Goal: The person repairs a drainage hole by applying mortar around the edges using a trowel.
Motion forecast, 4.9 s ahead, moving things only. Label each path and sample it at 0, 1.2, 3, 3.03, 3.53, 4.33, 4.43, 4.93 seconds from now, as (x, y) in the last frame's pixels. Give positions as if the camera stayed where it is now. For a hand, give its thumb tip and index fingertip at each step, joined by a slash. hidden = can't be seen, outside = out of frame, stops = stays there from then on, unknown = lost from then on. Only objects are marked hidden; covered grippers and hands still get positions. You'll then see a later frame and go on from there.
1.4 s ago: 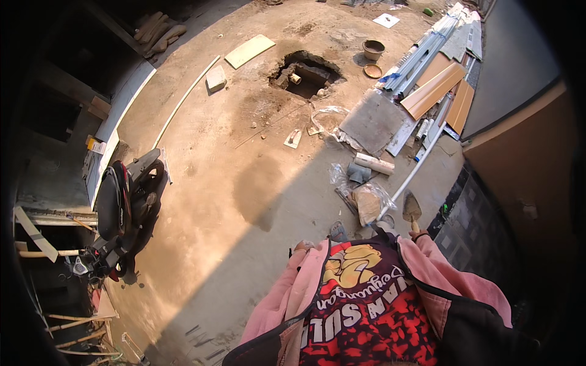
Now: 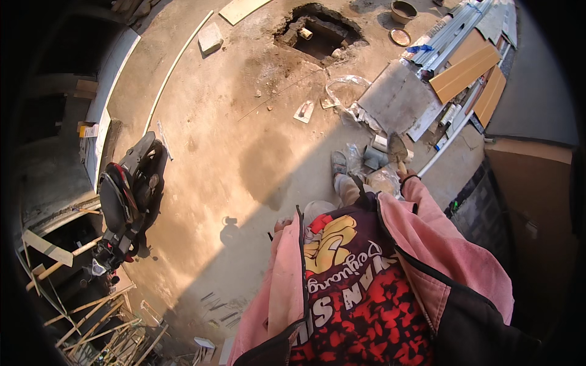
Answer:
wooden-handled trowel: (397, 152) (382, 101) (385, 23) (384, 22) (383, 21) (358, 11) (346, 13) (340, 9)
left hand: (291, 219)/(291, 222) (264, 144)/(265, 145) (359, 85)/(355, 86) (358, 84)/(354, 86) (357, 77)/(353, 79) (345, 37)/(342, 38) (341, 30)/(338, 30) (335, 18)/(333, 16)
right hand: (396, 171)/(401, 174) (382, 119)/(388, 122) (385, 24)/(388, 27) (385, 23)/(387, 26) (384, 23)/(386, 26) (365, 12)/(366, 16) (355, 14)/(355, 17) (351, 11)/(349, 13)

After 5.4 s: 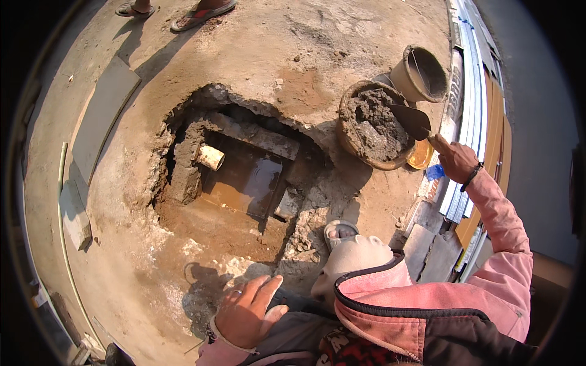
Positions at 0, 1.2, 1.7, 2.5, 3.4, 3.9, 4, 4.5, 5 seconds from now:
wooden-handled trowel: (418, 126) (411, 143) (278, 143) (290, 156) (295, 136) (264, 146) (261, 148) (289, 138) (406, 130)
left hand: (284, 312)/(273, 281) (282, 303)/(272, 273) (275, 309)/(262, 279) (268, 310)/(254, 280) (266, 307)/(255, 276) (274, 308)/(259, 278) (273, 311)/(258, 280) (274, 314)/(262, 284) (272, 316)/(260, 285)
right hand: (444, 155)/(436, 140) (435, 181)/(428, 161) (302, 146)/(296, 152) (311, 180)/(302, 163) (300, 154)/(294, 139) (288, 165)/(277, 153) (287, 164)/(277, 151) (297, 154)/(292, 141) (428, 180)/(430, 157)

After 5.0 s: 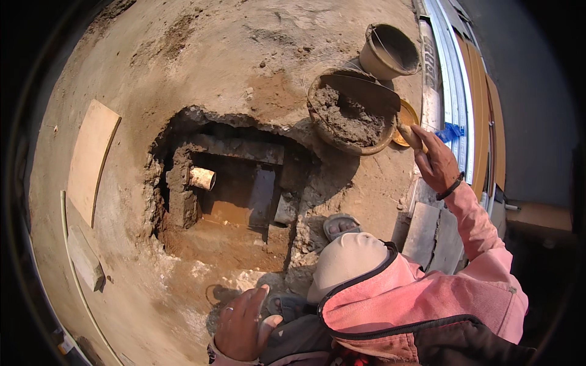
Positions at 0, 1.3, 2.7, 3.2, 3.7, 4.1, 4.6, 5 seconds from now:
wooden-handled trowel: (385, 106) (388, 124) (295, 159) (372, 102) (368, 125) (385, 123) (296, 161) (256, 157)
right hand: (419, 152)/(416, 128) (419, 153)/(411, 139) (335, 180)/(327, 168) (403, 114)/(391, 107) (388, 138)/(380, 130) (415, 152)/(407, 138) (347, 172)/(328, 162) (280, 158)/(271, 158)

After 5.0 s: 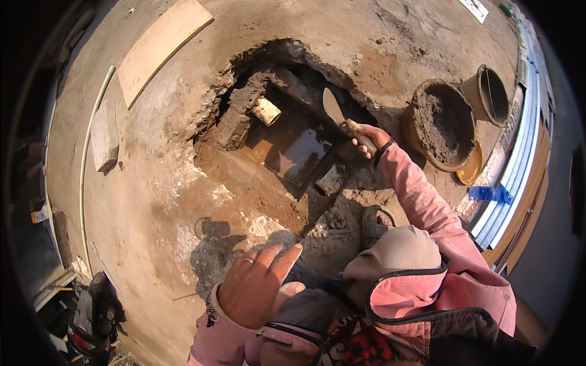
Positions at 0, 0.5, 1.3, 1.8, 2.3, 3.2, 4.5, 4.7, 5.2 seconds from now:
wooden-handled trowel: (339, 115) (354, 127) (483, 132) (462, 138) (454, 165) (470, 158) (313, 88) (316, 83) (310, 75)
bucket of mortar: (440, 125) (440, 125) (440, 125) (441, 125) (451, 134) (444, 125) stops
left hand: (301, 286)/(298, 247) (299, 280)/(293, 242) (338, 223)/(338, 191) (415, 115)/(405, 108) (434, 141)/(420, 127) (412, 139)/(401, 125) (285, 310)/(271, 273) (284, 311)/(267, 275) (284, 318)/(266, 283)
right hand: (361, 128)/(351, 124) (361, 142)/(356, 135) (502, 180)/(501, 156) (489, 163)/(486, 151) (468, 192)/(466, 175) (478, 189)/(473, 178) (323, 121)/(325, 102) (324, 113)/(326, 94) (320, 103)/(320, 87)

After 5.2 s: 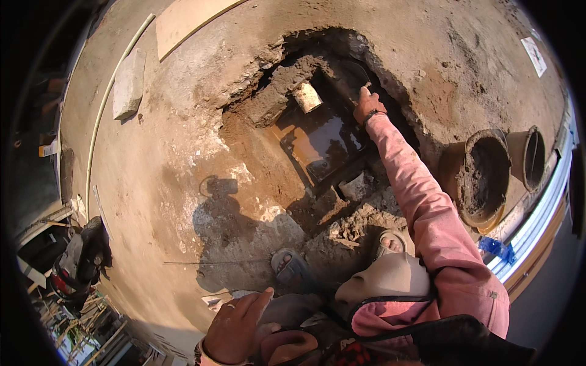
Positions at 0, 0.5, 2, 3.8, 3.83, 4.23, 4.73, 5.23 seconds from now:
wooden-handled trowel: (357, 78) (351, 77) (349, 99) (462, 228) (477, 224) (491, 169) (496, 194) (477, 230)
bucket of mortar: (479, 178) (479, 178) (479, 178) (479, 178) (479, 178) (476, 176) (480, 200) (483, 208)
left hand: (278, 331)/(268, 294) (278, 337)/(266, 298) (281, 341)/(267, 301) (404, 207)/(399, 178) (412, 195)/(405, 170) (453, 148)/(444, 140) (477, 183)/(464, 166) (480, 227)/(481, 210)
right hand: (360, 110)/(364, 93) (353, 103)/(357, 87) (358, 126)/(364, 116) (491, 285)/(493, 265) (495, 282)/(500, 264) (501, 196)/(500, 190) (501, 227)/(504, 212) (472, 255)/(480, 245)

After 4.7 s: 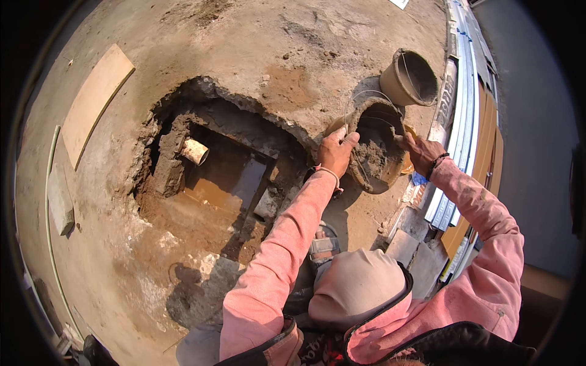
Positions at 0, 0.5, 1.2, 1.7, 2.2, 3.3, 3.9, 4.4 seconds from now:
wooden-handled trowel: (396, 131) (402, 174) (395, 159) (382, 170) (288, 181) (284, 180) (272, 170) (259, 173)
bucket of mortar: (374, 145) (381, 150) (377, 134) (365, 137) stops
left hand: (359, 133)/(344, 127) (387, 168)/(381, 153) (350, 134)/(351, 126) (302, 221)/(295, 207) (275, 346)/(274, 314) (246, 343)/(241, 312) (245, 343)/(240, 311) (248, 348)/(240, 317)
right hand: (420, 154)/(414, 141) (410, 197)/(414, 184) (414, 190)/(409, 189) (400, 209)/(390, 202) (308, 189)/(294, 197) (288, 195)/(286, 197) (295, 188)/(293, 176) (276, 199)/(273, 181)

